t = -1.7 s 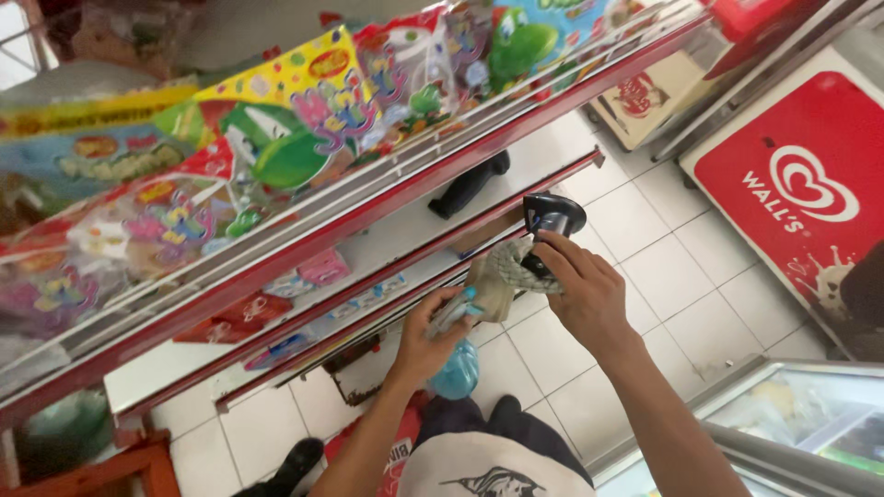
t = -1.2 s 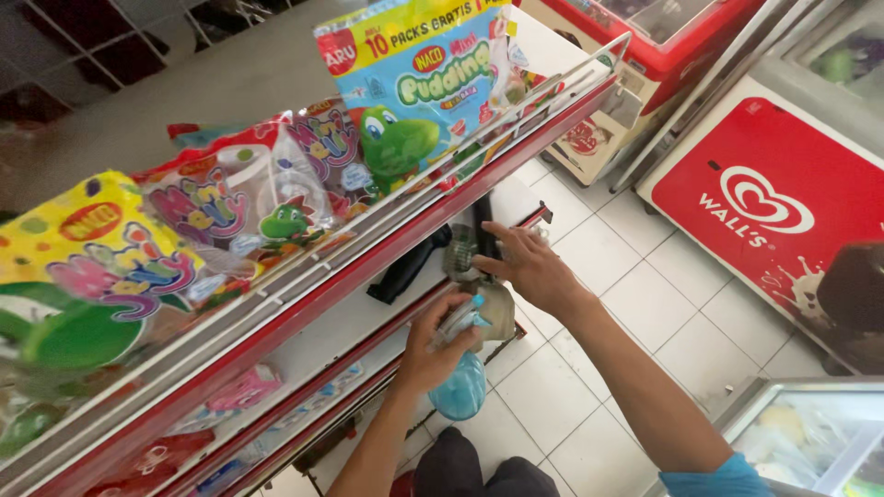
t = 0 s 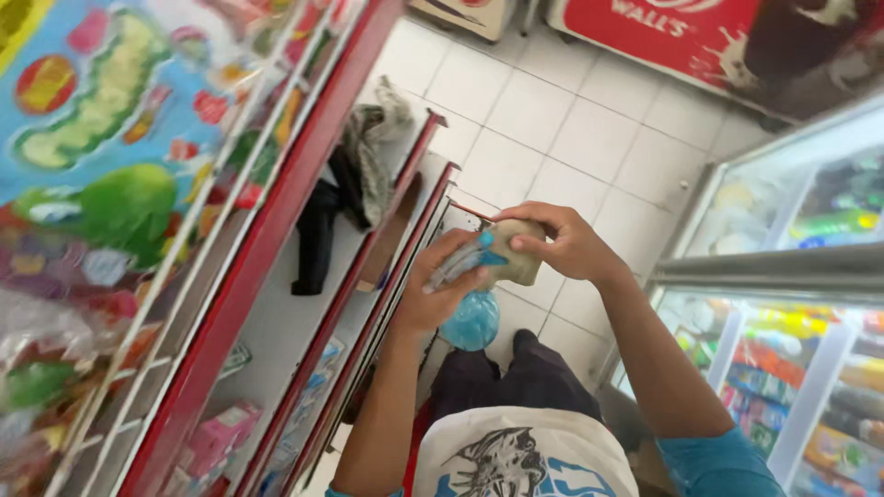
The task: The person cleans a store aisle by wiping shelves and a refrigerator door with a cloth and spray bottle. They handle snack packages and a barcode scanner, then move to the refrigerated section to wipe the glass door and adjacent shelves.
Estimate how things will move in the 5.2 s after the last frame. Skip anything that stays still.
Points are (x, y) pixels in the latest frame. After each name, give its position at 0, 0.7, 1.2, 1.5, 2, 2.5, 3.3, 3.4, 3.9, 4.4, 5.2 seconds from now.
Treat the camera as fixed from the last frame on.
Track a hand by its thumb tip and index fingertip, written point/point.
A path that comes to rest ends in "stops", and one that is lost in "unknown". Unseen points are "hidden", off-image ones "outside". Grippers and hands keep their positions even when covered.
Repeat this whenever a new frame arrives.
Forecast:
blue spray bottle: (470, 304) (808, 388) outside outside outside outside hidden hidden hidden hidden hidden
tan wiping cloth: (517, 251) outside outside outside outside outside hidden hidden hidden hidden hidden
left hand: (486, 275)/(486, 248) (849, 361)/(879, 350) outside outside outside outside unknown
right hand: (515, 245)/(502, 225) outside outside outside outside outside unknown

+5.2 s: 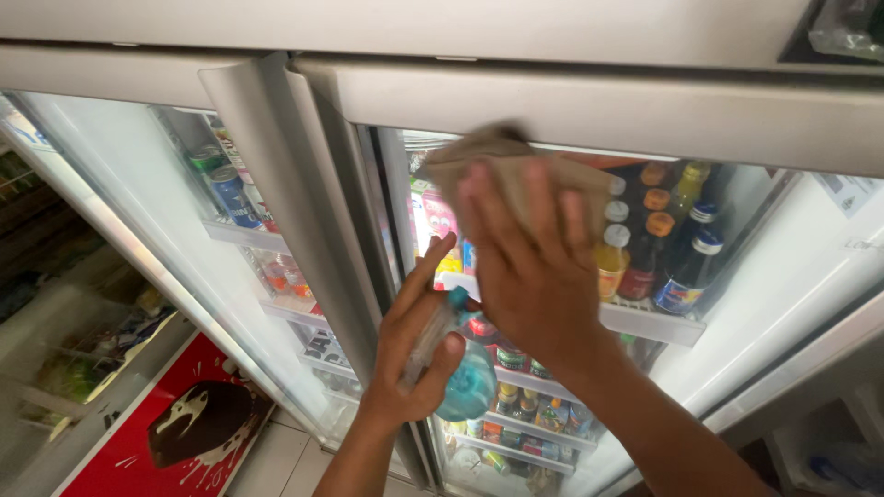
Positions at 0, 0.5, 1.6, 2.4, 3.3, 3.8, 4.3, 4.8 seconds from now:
blue spray bottle: (461, 370) (479, 381) (620, 412) (651, 433) (433, 395) (418, 407) (416, 419) (424, 422)
tan wiping cloth: (514, 177) (763, 204) (749, 193) (770, 280) (425, 268) (414, 221) (454, 222) (512, 251)
left hand: (456, 326)/(464, 309) (488, 350)/(499, 329) (641, 395)/(634, 359) (681, 398)/(674, 365) (398, 361)/(401, 328) (407, 370)/(411, 353) (403, 378)/(410, 362) (413, 387)/(421, 374)
right hand: (494, 241)/(483, 185) (633, 241)/(709, 191) (706, 260)/(724, 200) (697, 319)/(745, 266) (443, 325)/(421, 283) (418, 283)/(397, 234) (438, 264)/(429, 226) (477, 300)/(488, 258)

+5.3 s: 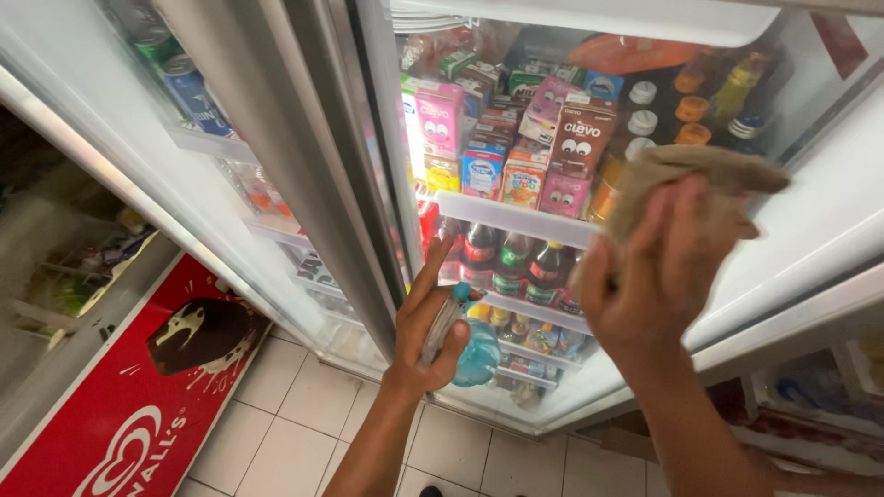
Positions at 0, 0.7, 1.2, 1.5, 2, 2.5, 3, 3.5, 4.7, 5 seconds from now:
blue spray bottle: (471, 347) (436, 362) (430, 361) (422, 357) (471, 358) (595, 381) (684, 414) (686, 425) (506, 397) (489, 391)
tan wiping cloth: (684, 193) (462, 214) (427, 282) (481, 217) (508, 259) (631, 274) (718, 287) (795, 242) (495, 273) (551, 322)
left hand: (462, 314)/(469, 296) (416, 321)/(426, 305) (400, 314)/(407, 295) (397, 315)/(402, 298) (460, 319)/(460, 298) (589, 347)/(579, 323) (678, 379)/(664, 355) (667, 386)/(650, 355) (482, 367)/(479, 345) (483, 360)/(481, 343)
right hand: (598, 232)/(661, 177) (475, 254)/(452, 211) (455, 308)/(427, 283) (498, 261)/(475, 227) (523, 297)/(490, 262) (641, 326)/(597, 283) (732, 359)/(692, 303) (789, 322)/(766, 268) (506, 310)/(492, 284) (543, 348)/(537, 323)

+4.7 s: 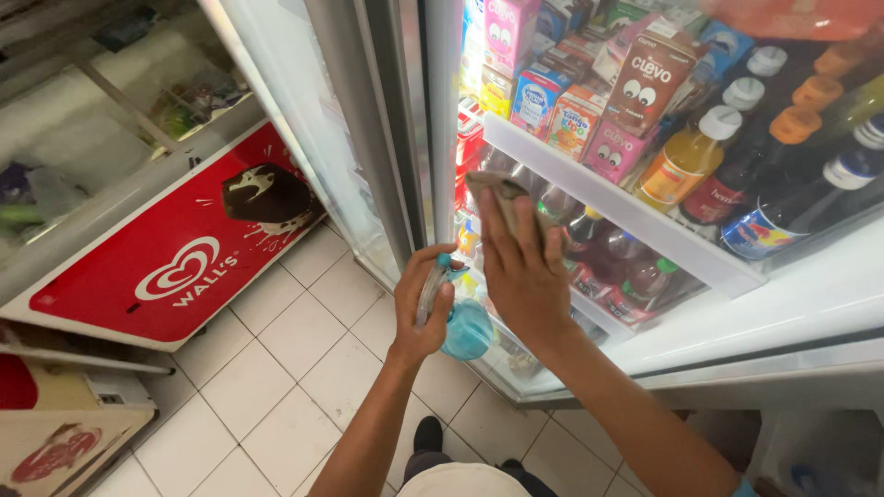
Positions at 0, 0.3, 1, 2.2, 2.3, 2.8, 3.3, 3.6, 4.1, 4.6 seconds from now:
blue spray bottle: (461, 320) (452, 312) (404, 278) (507, 344) (509, 345) (481, 332) (410, 322) (386, 302) (383, 303) (401, 326)
tan wiping cloth: (503, 204) (546, 280) (503, 258) (651, 364) (723, 386) (577, 305) (477, 282) (465, 204) (486, 284) (454, 265)
left hand: (450, 285)/(457, 265) (457, 282)/(465, 268) (404, 247)/(420, 237) (524, 355)/(535, 334) (524, 356)/(536, 337) (488, 325)/(497, 306) (409, 288)/(414, 274) (387, 273)/(396, 264) (392, 270)/(402, 264) (410, 293)/(418, 282)
right hand: (500, 246)/(496, 215) (528, 302)/(531, 275) (476, 272)/(492, 244) (599, 360)/(640, 353) (650, 377)/(713, 375) (521, 304)/(553, 290) (466, 297)/(459, 270) (444, 226)/(444, 199) (461, 299)/(469, 274) (442, 287)/(439, 260)

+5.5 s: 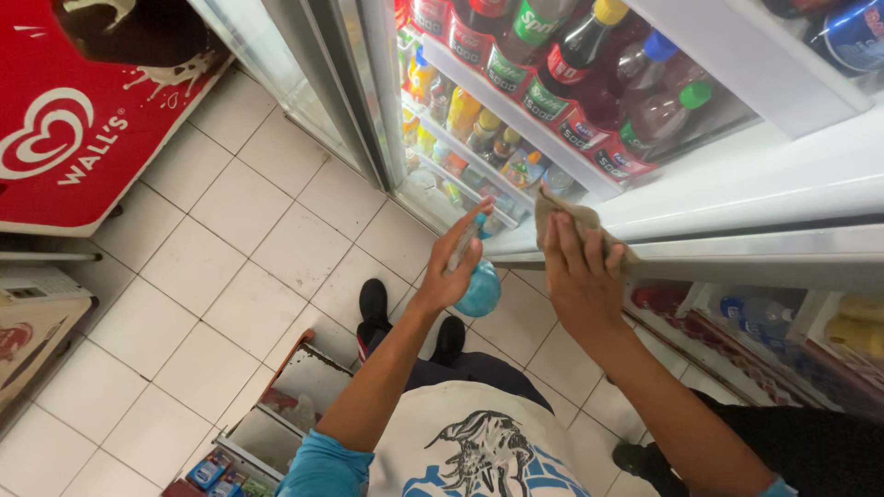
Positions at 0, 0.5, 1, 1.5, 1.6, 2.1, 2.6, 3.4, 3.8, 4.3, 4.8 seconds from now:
blue spray bottle: (477, 280) (486, 287) (455, 246) (400, 220) (413, 232) (507, 309) (416, 261) (128, 202) outside outside outside
tan wiping cloth: (577, 226) (528, 200) (480, 157) (385, 132) (399, 146) (517, 228) (417, 153) (150, 168) outside outside outside
left hand: (481, 240)/(487, 201) (493, 250)/(498, 224) (460, 208)/(458, 178) (387, 169)/(389, 157) (403, 182)/(408, 170) (514, 268)/(510, 246) (412, 207)/(417, 200) (127, 170)/(122, 161) outside outside outside
right hand: (551, 252)/(552, 217) (518, 234)/(501, 197) (466, 191)/(465, 163) (397, 167)/(383, 139) (420, 184)/(404, 156) (520, 261)/(511, 233) (429, 196)/(415, 166) (149, 177)/(150, 142) outside outside outside

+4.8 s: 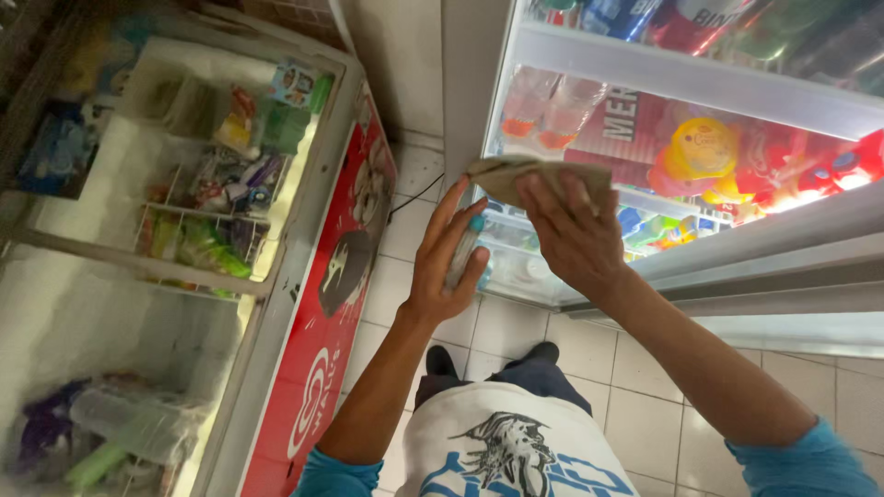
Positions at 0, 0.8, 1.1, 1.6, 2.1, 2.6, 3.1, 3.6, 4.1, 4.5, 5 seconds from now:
blue spray bottle: (471, 258) (447, 162) (431, 158) (493, 147) (692, 188) outside outside outside (721, 226) (488, 195) (475, 198)
tan wiping cloth: (541, 182) outside outside outside hidden outside outside outside hidden outside outside
left hand: (486, 247)/(483, 204) (480, 150)/outside (501, 74)/outside (536, 48)/outside (768, 118)/outside outside outside outside (774, 135)/(777, 99) (507, 116)/(519, 87) (515, 127)/(520, 93)
right hand: (541, 213)/(528, 183) outside outside outside unknown

